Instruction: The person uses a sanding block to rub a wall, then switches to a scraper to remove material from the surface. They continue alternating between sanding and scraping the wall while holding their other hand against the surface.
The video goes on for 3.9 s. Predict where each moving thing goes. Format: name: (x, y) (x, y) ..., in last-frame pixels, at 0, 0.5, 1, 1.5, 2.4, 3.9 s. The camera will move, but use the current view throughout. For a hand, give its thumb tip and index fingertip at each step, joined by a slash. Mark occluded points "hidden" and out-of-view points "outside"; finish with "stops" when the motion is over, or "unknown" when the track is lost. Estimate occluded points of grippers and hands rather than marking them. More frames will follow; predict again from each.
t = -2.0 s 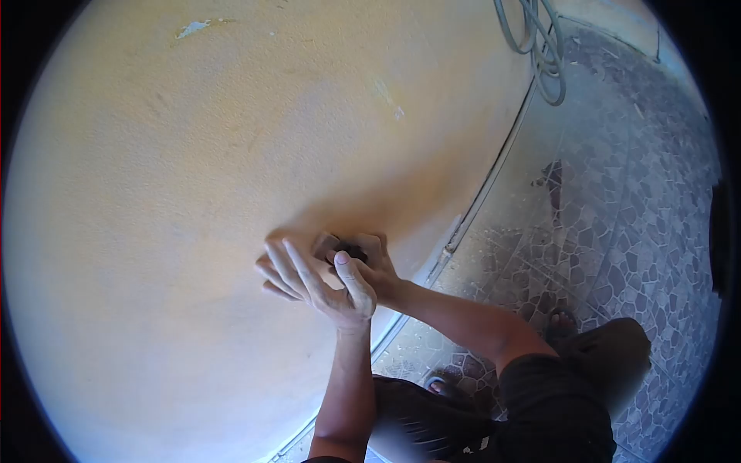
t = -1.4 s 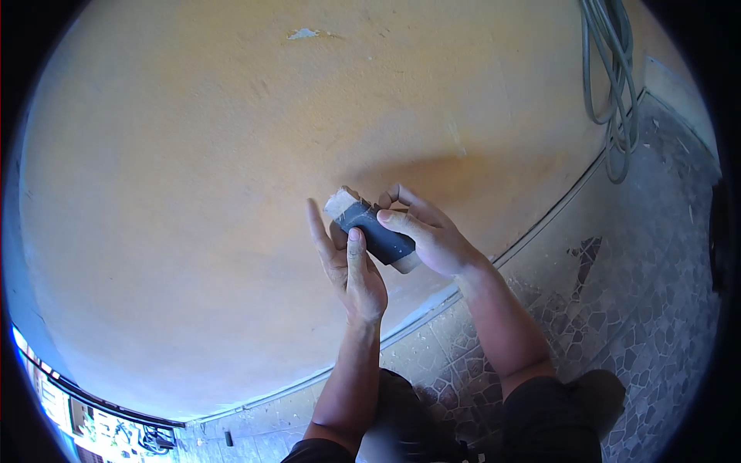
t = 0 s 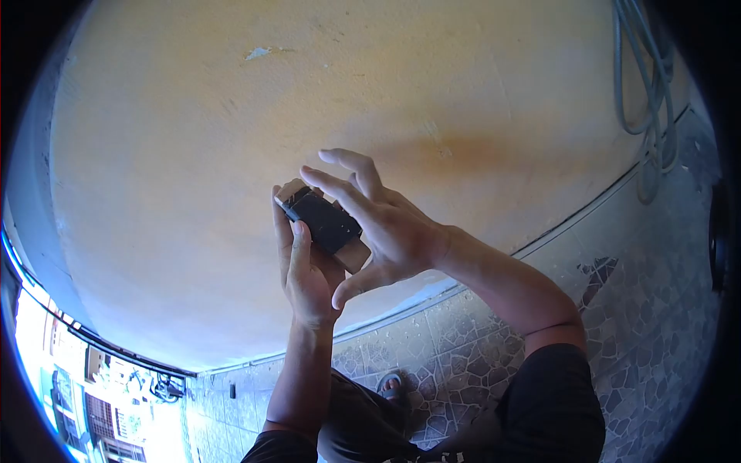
wooden sanding block wrapped in dark sandpaper: (324, 225) (308, 216) (332, 205) (356, 197) (343, 198) (346, 176)
left hand: (295, 222)/(287, 187) (279, 220)/(266, 184) (305, 216)/(276, 186) (330, 215)/(306, 193) (322, 211)/(293, 187) (355, 192)/(352, 180)
right hand: (333, 284)/(315, 176) (332, 268)/(291, 169) (352, 198)/(337, 170) (380, 187)/(383, 150) (375, 209)/(369, 187) (472, 122)/(483, 112)

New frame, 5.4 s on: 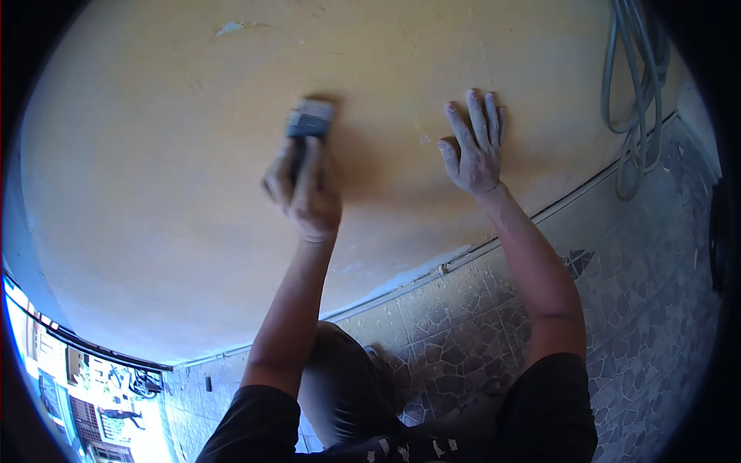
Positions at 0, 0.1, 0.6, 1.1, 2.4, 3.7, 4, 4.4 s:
wooden sanding block wrapped in dark sandpaper: (304, 137) (378, 194) (367, 171) (316, 153) (326, 158) (389, 207) (381, 198) (383, 201)
left hand: (322, 158)/(318, 142) (377, 213)/(389, 204) (360, 194)/(369, 179) (325, 177)/(322, 161) (334, 182)/(330, 166) (375, 221)/(391, 213) (366, 214)/(379, 202) (372, 225)/(387, 212)

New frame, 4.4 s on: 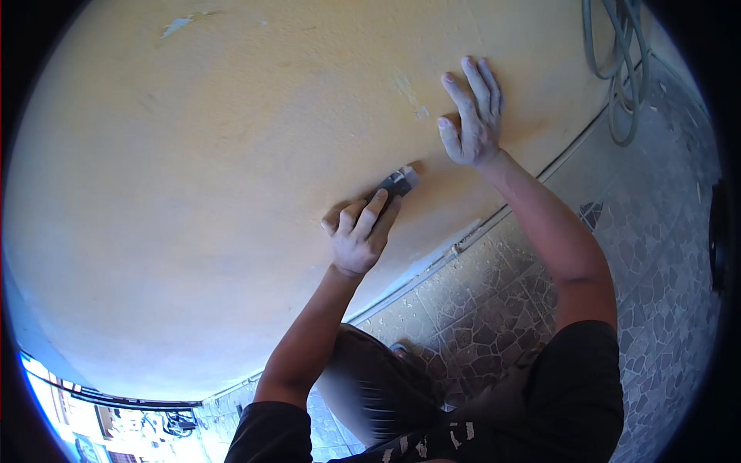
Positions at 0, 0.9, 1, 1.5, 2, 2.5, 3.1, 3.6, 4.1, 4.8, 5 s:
wooden sanding block wrapped in dark sandpaper: (387, 191) (253, 181) (353, 192) (377, 182) (397, 181) (384, 170) (449, 103) (423, 188) (454, 193) (375, 204) (455, 184)
left hand: (379, 219)/(394, 202) (318, 190)/(300, 174) (351, 212)/(348, 195) (369, 206)/(379, 188) (406, 203)/(408, 185) (355, 178)/(379, 157) (305, 207)/(289, 193) (355, 269)/(394, 236) (243, 222)/(297, 169) (214, 255)/(294, 159) (155, 331)/(227, 201)
right hand: (447, 119)/(447, 77) (452, 117)/(453, 75) (448, 117)/(448, 77) (447, 117)/(448, 77) (446, 117)/(446, 78) (402, 174)/(389, 157) (438, 101)/(464, 93) (413, 186)/(430, 169) (447, 186)/(466, 180) (366, 213)/(369, 194) (453, 181)/(468, 174)

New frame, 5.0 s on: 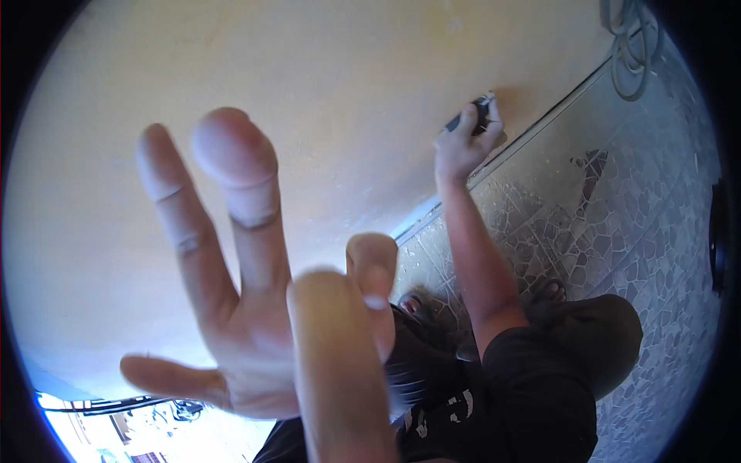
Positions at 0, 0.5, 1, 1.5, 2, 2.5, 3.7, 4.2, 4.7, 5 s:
wooden sanding block wrapped in dark sandpaper: (472, 117) (362, 164) (409, 141) (452, 126) (487, 96) (497, 102) (372, 187) (403, 166) (454, 143) (400, 139)
left hand: (118, 379)/(177, 130) (125, 361)/(151, 195) (145, 367)/(180, 213) (139, 308)/(163, 140) (394, 231)/(405, 226) (411, 226)/(414, 212) (347, 156)/(315, 127) (329, 161)/(293, 130) (333, 155)/(293, 127) (338, 152)/(297, 125)
right hand: (471, 113)/(486, 107) (349, 168)/(368, 141) (400, 140)/(427, 118) (449, 120)/(471, 110) (471, 101)/(483, 94) (485, 104)/(500, 98) (372, 178)/(374, 177) (410, 157)/(409, 156) (442, 139)/(436, 143) (388, 147)/(403, 128)

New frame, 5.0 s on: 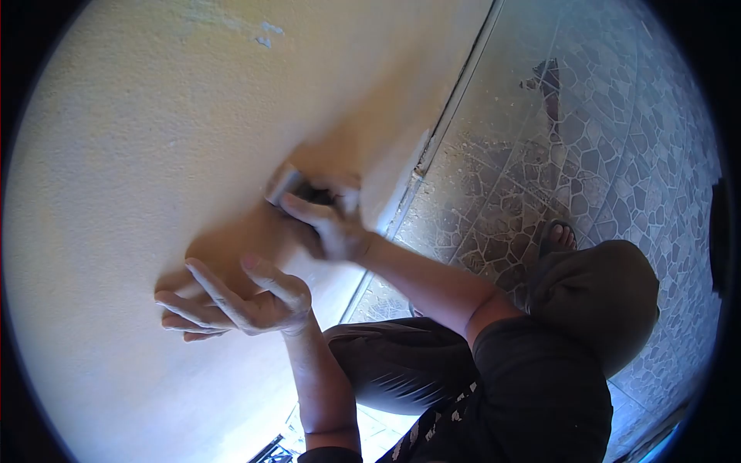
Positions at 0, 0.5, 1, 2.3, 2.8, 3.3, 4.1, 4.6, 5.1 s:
wooden sanding block wrapped in dark sandpaper: (300, 194) (344, 174) (396, 146) (356, 148) (405, 87) (403, 121) (405, 155) (406, 148) (378, 219)
left hand: (242, 254)/(189, 255) (249, 252)/(194, 252) (250, 255)/(200, 251) (248, 315)/(211, 246) (254, 305)/(219, 238) (258, 313)/(220, 240) (264, 296)/(212, 242) (270, 272)/(225, 236) (269, 248)/(228, 224)
right hand: (296, 207)/(293, 187) (330, 173)/(325, 171) (390, 143)/(385, 144) (349, 144)/(356, 128) (410, 82)/(403, 80) (406, 116)/(397, 120) (391, 162)/(387, 165) (408, 146)/(415, 139) (396, 186)/(392, 180)

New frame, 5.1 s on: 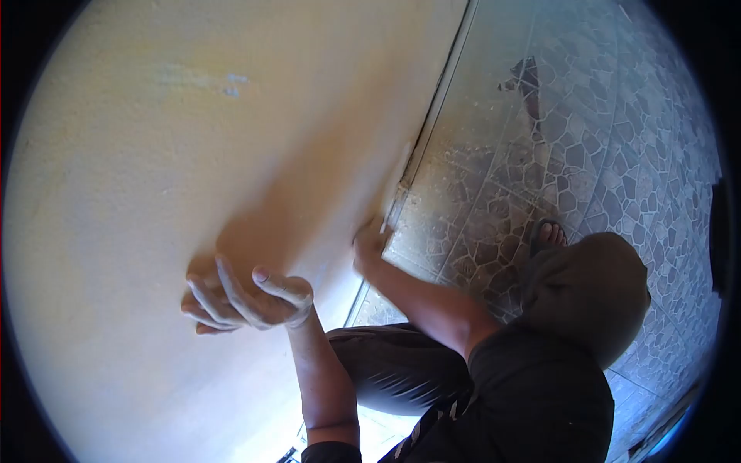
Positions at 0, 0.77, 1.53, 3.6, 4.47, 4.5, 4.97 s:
wooden sanding block wrapped in dark sandpaper: (368, 233) (362, 189) (396, 158) (362, 240) (349, 211) (364, 202) (361, 208)
left hand: (256, 271)/(220, 251) (264, 263)/(225, 250) (257, 258)/(217, 251) (254, 257)/(222, 247) (292, 247)/(268, 227) (296, 250)/(273, 229) (301, 248)/(284, 225)
right hand: (383, 199)/(379, 194) (360, 179)/(370, 173) (385, 167)/(388, 161) (366, 214)/(377, 206) (344, 202)/(341, 212) (362, 196)/(360, 201) (355, 202)/(353, 208)

